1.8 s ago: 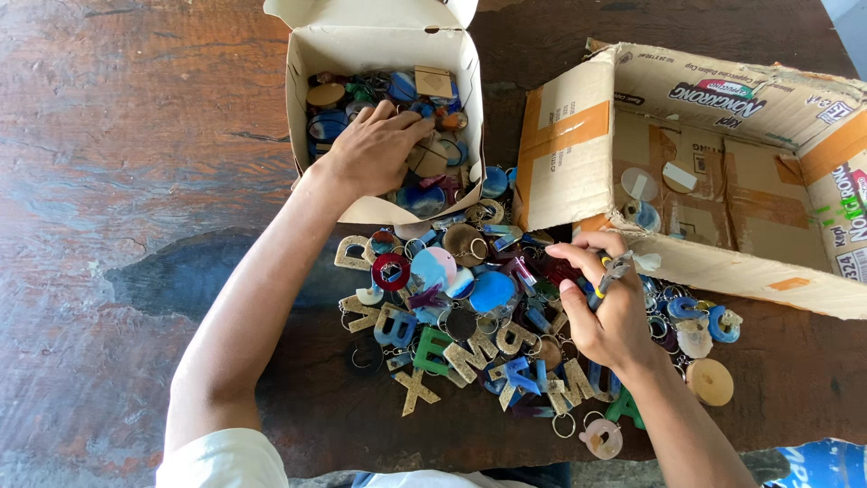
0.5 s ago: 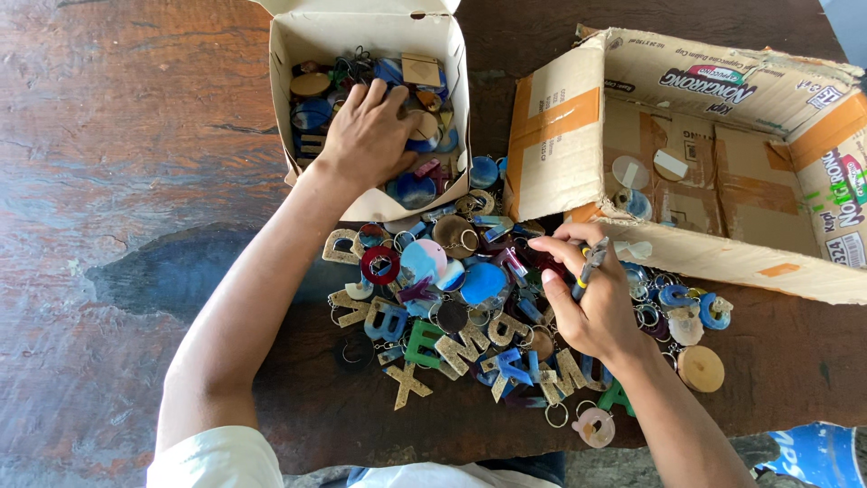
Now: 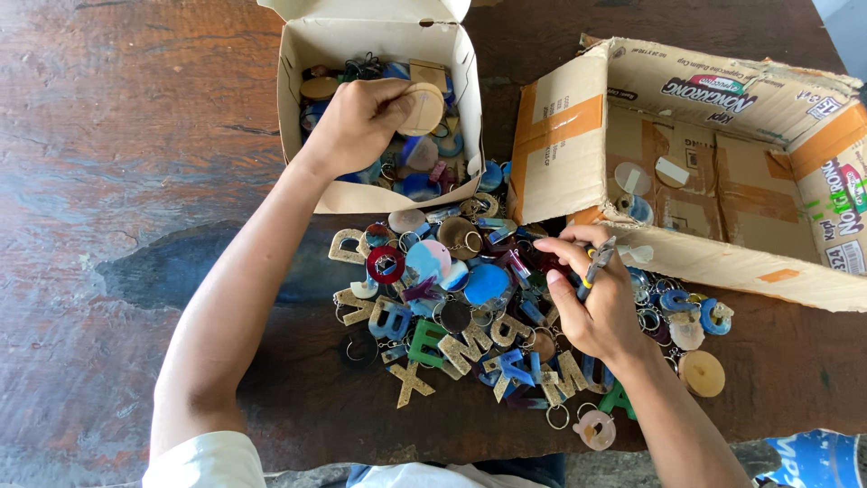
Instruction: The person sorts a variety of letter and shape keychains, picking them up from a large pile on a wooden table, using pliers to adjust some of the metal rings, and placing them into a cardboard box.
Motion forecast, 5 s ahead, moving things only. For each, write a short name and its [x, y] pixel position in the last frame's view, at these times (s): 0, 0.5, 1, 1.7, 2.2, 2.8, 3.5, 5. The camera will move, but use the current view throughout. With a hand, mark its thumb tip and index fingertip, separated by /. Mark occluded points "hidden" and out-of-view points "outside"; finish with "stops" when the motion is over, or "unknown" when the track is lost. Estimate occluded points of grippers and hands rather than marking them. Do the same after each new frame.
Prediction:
yellow and black handled pliers: [595, 267] [594, 265] [592, 265] [548, 256] [540, 260] [534, 253] stops
wooden disc with a black cross: [421, 108] [444, 108] [422, 94] [371, 114] stops
tan wooden disc: [421, 111] [450, 142] [400, 163] stops
left hand: [407, 99]/[391, 120] [436, 127]/[440, 126] [386, 104]/[416, 79] [410, 278]/[395, 248] [390, 198]/[398, 218] [387, 198]/[384, 187] [399, 157]/[413, 145] [392, 197]/[394, 185]
right hand: [555, 272]/[542, 246] [556, 272]/[543, 246] [554, 270]/[541, 247] [545, 274]/[552, 282] [531, 276]/[549, 276] [530, 278]/[548, 274] [531, 276]/[549, 276] [533, 272]/[554, 281]

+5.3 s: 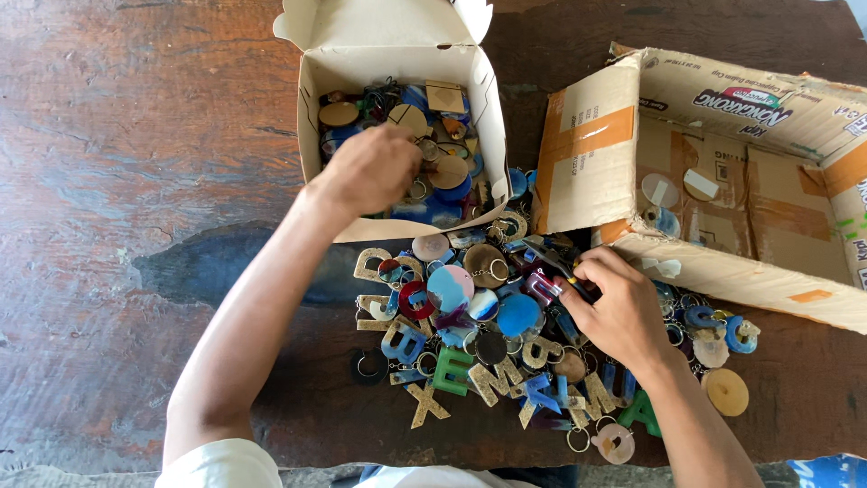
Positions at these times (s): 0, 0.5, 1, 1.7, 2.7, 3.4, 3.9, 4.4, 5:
yellow and black handled pliers: [559, 264] [561, 264] [569, 264] hidden hidden hidden hidden hidden [605, 294]
metal key ring with chain: [427, 150] [427, 150] [421, 145] [399, 127] [422, 150] [422, 151] [469, 159] [486, 167] [494, 225]
silver key ring with chain: [417, 191] [417, 191] [417, 191] hidden [462, 150] [461, 149] [494, 147] [510, 163] hidden
left hand: [405, 176]/[402, 177] [401, 177]/[395, 172] [398, 131]/[406, 128] [387, 121]/[391, 126] [417, 137]/[410, 148] [413, 135]/[407, 149] [457, 164]/[455, 154] [478, 186]/[484, 177] [495, 215]/[501, 217]
right hand: [554, 282]/[579, 291] [556, 282]/[582, 288] [564, 281]/[571, 281] [442, 174]/[419, 180] [453, 153]/[455, 158] [455, 152]/[454, 158] [486, 152]/[479, 150] [503, 157]/[492, 160] [590, 309]/[599, 281]

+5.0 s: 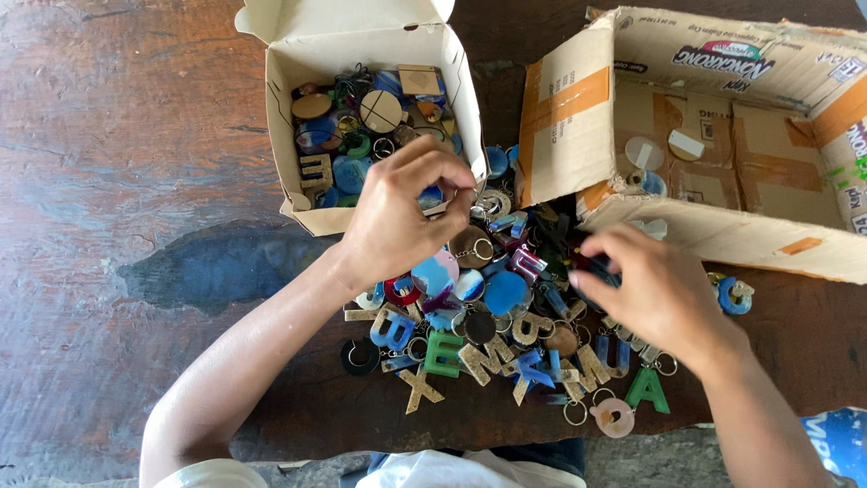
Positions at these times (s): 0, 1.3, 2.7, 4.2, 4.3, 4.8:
yellow and black handled pliers: [591, 264] [560, 274] [561, 285] [587, 277] stops
metal key ring with chain: [467, 201] [489, 256] [511, 267] [539, 262] stops
blue resin disc: [352, 174] [352, 174] [352, 174] [360, 171] [363, 173] [370, 176]
left hand: [466, 191]/[472, 191] [506, 254]/[509, 250] [513, 266]/[515, 267] [356, 176]/[357, 155] [362, 177]/[356, 158] [376, 186]/[371, 172]
right hand: [576, 281]/[584, 253] [544, 275]/[544, 259] [548, 289]/[578, 306] [568, 276]/[594, 297] stops

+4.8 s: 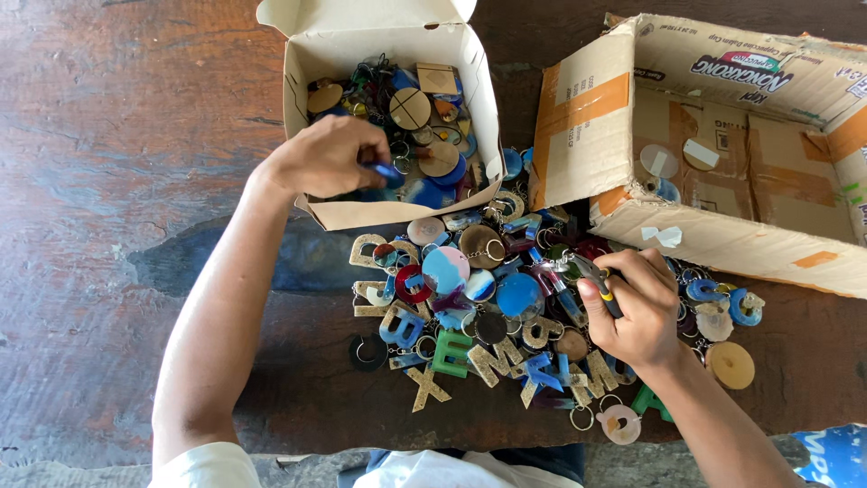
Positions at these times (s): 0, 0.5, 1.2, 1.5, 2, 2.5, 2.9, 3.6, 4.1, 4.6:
yellow and black handled pliers: [597, 281] [603, 281] [582, 298] [582, 299] [578, 295] [582, 284] [574, 290] [565, 281] [565, 294] [568, 288]
metal key ring with chain: [554, 264] [559, 259] [542, 283] [539, 284] [539, 278] [550, 273] [544, 274] [540, 268] [539, 267] [544, 281]
blue resin disc: [385, 172] [434, 162] [528, 266] [530, 271] [529, 272] [543, 258] [534, 290] [533, 294] [535, 297] [538, 300]
left hand: [389, 182]/[385, 168] [435, 167]/[444, 160] [528, 266]/[545, 255] [521, 272]/[539, 259] [520, 278]/[528, 263] [532, 263]/[542, 255] [531, 268]/[540, 260] [533, 271]/[541, 264] [532, 271]/[536, 266] [539, 281]/[541, 280]
right hand: [579, 279]/[601, 301] [581, 280]/[604, 305] [566, 301]/[580, 327] [565, 306]/[577, 329] [564, 297]/[574, 325] [565, 283]/[588, 308] [561, 288]/[584, 310] [548, 282]/[563, 269] [550, 300]/[572, 319] [556, 289]/[548, 261]

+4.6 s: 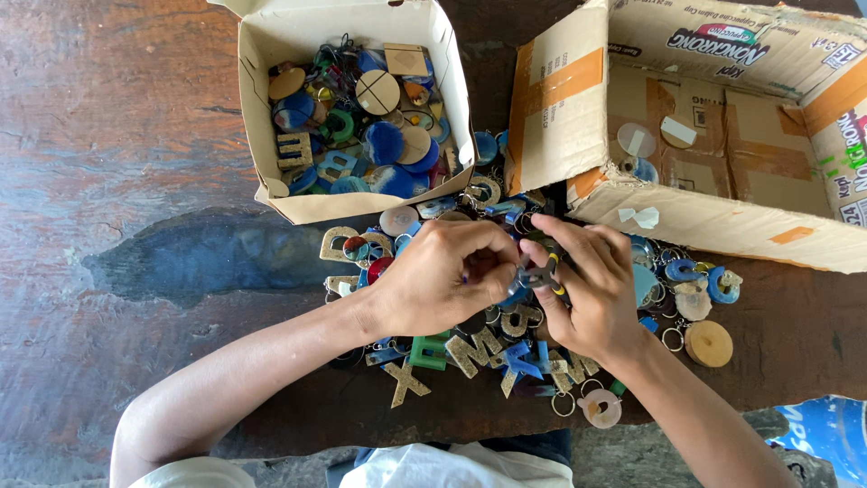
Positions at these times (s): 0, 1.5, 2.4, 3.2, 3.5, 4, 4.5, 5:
yellow and black handled pliers: [545, 274] [604, 247] [601, 238] stops
blue resin disc: [512, 289] [532, 304] stops
light blue resin letter B: [336, 165] hidden hidden hidden [334, 140] [318, 98] hidden hidden
left hand: [512, 269]/[515, 268] [420, 157]/[447, 151] [352, 172]/[342, 143] [354, 179]/[338, 145] [353, 155]/[348, 142] [328, 106]/[347, 94] [358, 169]/[384, 146] [375, 151]/[365, 149]
right hand: [532, 276]/[524, 247] [579, 242]/[573, 213] [576, 238]/[564, 204] [571, 240]/[559, 210] stops

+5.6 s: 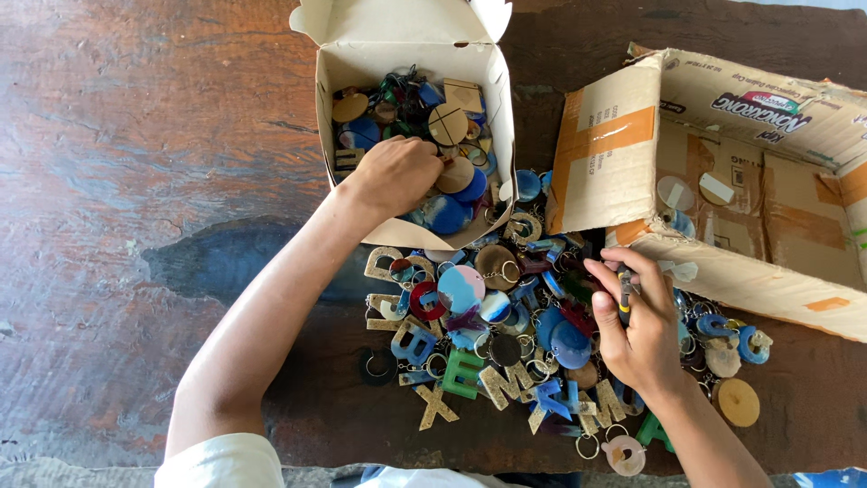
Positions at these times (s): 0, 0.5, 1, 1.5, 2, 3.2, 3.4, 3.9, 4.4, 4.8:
yellow and black handled pliers: [625, 293] [620, 294] [628, 293] [629, 293] [626, 294] [630, 292] [650, 291] [637, 242] [648, 238] [624, 252]
metal key ring with chain: hidden hidden hidden [435, 158] [435, 181] [446, 158] [443, 194] [535, 263] [551, 266] [549, 266]
left hand: [419, 182]/[419, 181] [438, 186]/[431, 184] [433, 175]/[435, 175] [427, 156]/[441, 144] [410, 186]/[434, 187] [425, 186]/[424, 183] [461, 178]/[461, 176] [540, 263]/[546, 256] [555, 265]/[563, 258] [555, 264]/[565, 256]
right hand: [599, 291]/[588, 259] [596, 292]/[585, 260] [602, 291]/[591, 259] [603, 290]/[592, 260] [599, 289]/[589, 262] [605, 290]/[589, 264] [607, 286]/[595, 267] [542, 275]/[545, 256] [544, 272]/[553, 256] [530, 286]/[537, 272]

